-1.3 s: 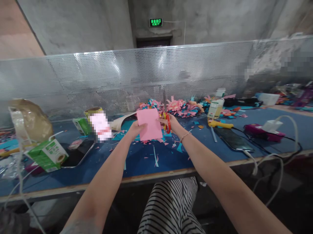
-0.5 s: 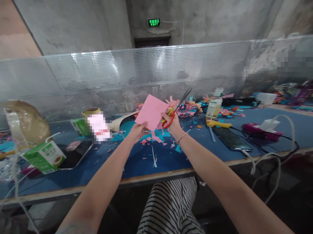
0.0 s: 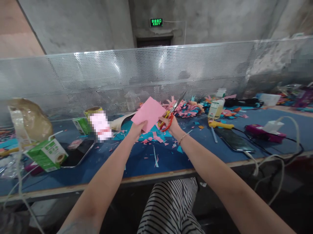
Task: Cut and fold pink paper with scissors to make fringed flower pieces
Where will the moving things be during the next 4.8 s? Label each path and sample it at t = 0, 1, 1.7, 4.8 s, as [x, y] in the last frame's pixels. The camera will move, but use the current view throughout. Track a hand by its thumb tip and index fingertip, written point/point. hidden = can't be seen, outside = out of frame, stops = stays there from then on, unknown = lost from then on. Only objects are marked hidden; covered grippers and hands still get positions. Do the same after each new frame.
red and yellow scissors: [171, 114] [156, 123] [156, 123] hidden
pink paper stack: [149, 114] [140, 110] [139, 110] [144, 120]
left hand: [148, 121]/[143, 116] [139, 117]/[135, 113] [139, 117]/[133, 112] [148, 123]/[147, 121]
right hand: [158, 116]/[164, 116] [152, 127]/[157, 129] [152, 128]/[157, 129] unknown

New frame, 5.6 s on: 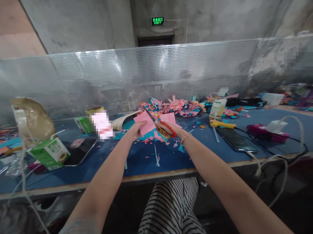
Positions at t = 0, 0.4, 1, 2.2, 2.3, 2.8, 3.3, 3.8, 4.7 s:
pink paper stack: [145, 122] [145, 121] [143, 122] [146, 122] [145, 122] [147, 126] [146, 130] [148, 131] [151, 128]
left hand: [148, 122]/[149, 121] [147, 122]/[150, 122] [146, 121]/[147, 123] [145, 119]/[150, 122] [145, 118]/[149, 120] [144, 119]/[139, 109] [145, 118]/[143, 119] stops

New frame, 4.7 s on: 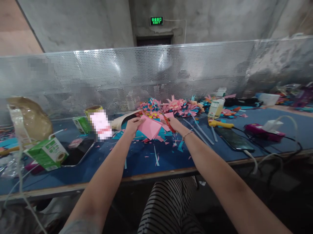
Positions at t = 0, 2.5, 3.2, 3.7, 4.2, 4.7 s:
red and yellow scissors: hidden [168, 114] [163, 119] [155, 124] stops
pink paper stack: [150, 127] [152, 119] [141, 113] [138, 110] [142, 111] [142, 111]
left hand: [145, 119]/[143, 120] [151, 123]/[150, 122] [141, 118]/[140, 117] [139, 116]/[138, 115] [142, 116]/[141, 115] [142, 116]/[141, 116]

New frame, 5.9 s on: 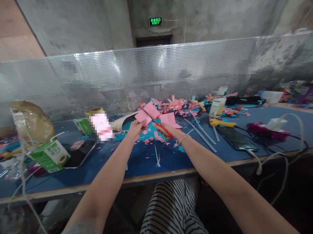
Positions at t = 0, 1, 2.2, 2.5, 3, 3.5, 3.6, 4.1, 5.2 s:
red and yellow scissors: hidden [159, 125] [162, 120] [163, 120] [164, 118] [163, 119] [163, 119] [165, 118] [163, 121]
pink paper stack: [147, 114] [149, 119] [152, 123] [151, 123] [151, 121] [153, 122] [153, 122] [152, 121] [144, 118]
left hand: [148, 120]/[145, 121] [151, 123]/[148, 125] [152, 124]/[151, 126] [152, 125]/[149, 125] [149, 121]/[147, 124] [152, 123]/[149, 125] [152, 123]/[148, 125] [150, 122]/[148, 125] [146, 122]/[143, 122]

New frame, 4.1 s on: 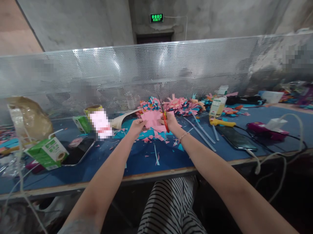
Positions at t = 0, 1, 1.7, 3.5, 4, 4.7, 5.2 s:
red and yellow scissors: [165, 117] [163, 120] [162, 118] [160, 123] stops
pink paper stack: [152, 119] [144, 116] [150, 124] [144, 111] [147, 113] [146, 114] [146, 118]
left hand: [150, 120]/[147, 123] [146, 120]/[142, 120] [147, 123]/[150, 121] [140, 122]/[143, 112] [140, 124]/[146, 114] [140, 125]/[145, 114] [144, 124]/[146, 115]
right hand: [157, 121]/[162, 117] [155, 121]/[159, 120] [155, 122]/[159, 118] [156, 128]/[161, 125] [157, 129]/[161, 127] [157, 129]/[164, 129] [157, 130]/[165, 130]

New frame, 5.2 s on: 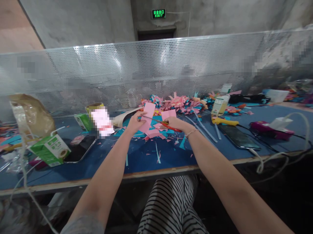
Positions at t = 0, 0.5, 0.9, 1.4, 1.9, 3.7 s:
pink paper stack: [148, 116] [149, 116] [149, 118] [150, 118] [152, 118] [152, 130]
left hand: [145, 122]/[147, 113] [146, 122]/[149, 114] [147, 123]/[150, 115] [147, 124]/[151, 116] [148, 124]/[152, 116] [148, 126]/[148, 122]

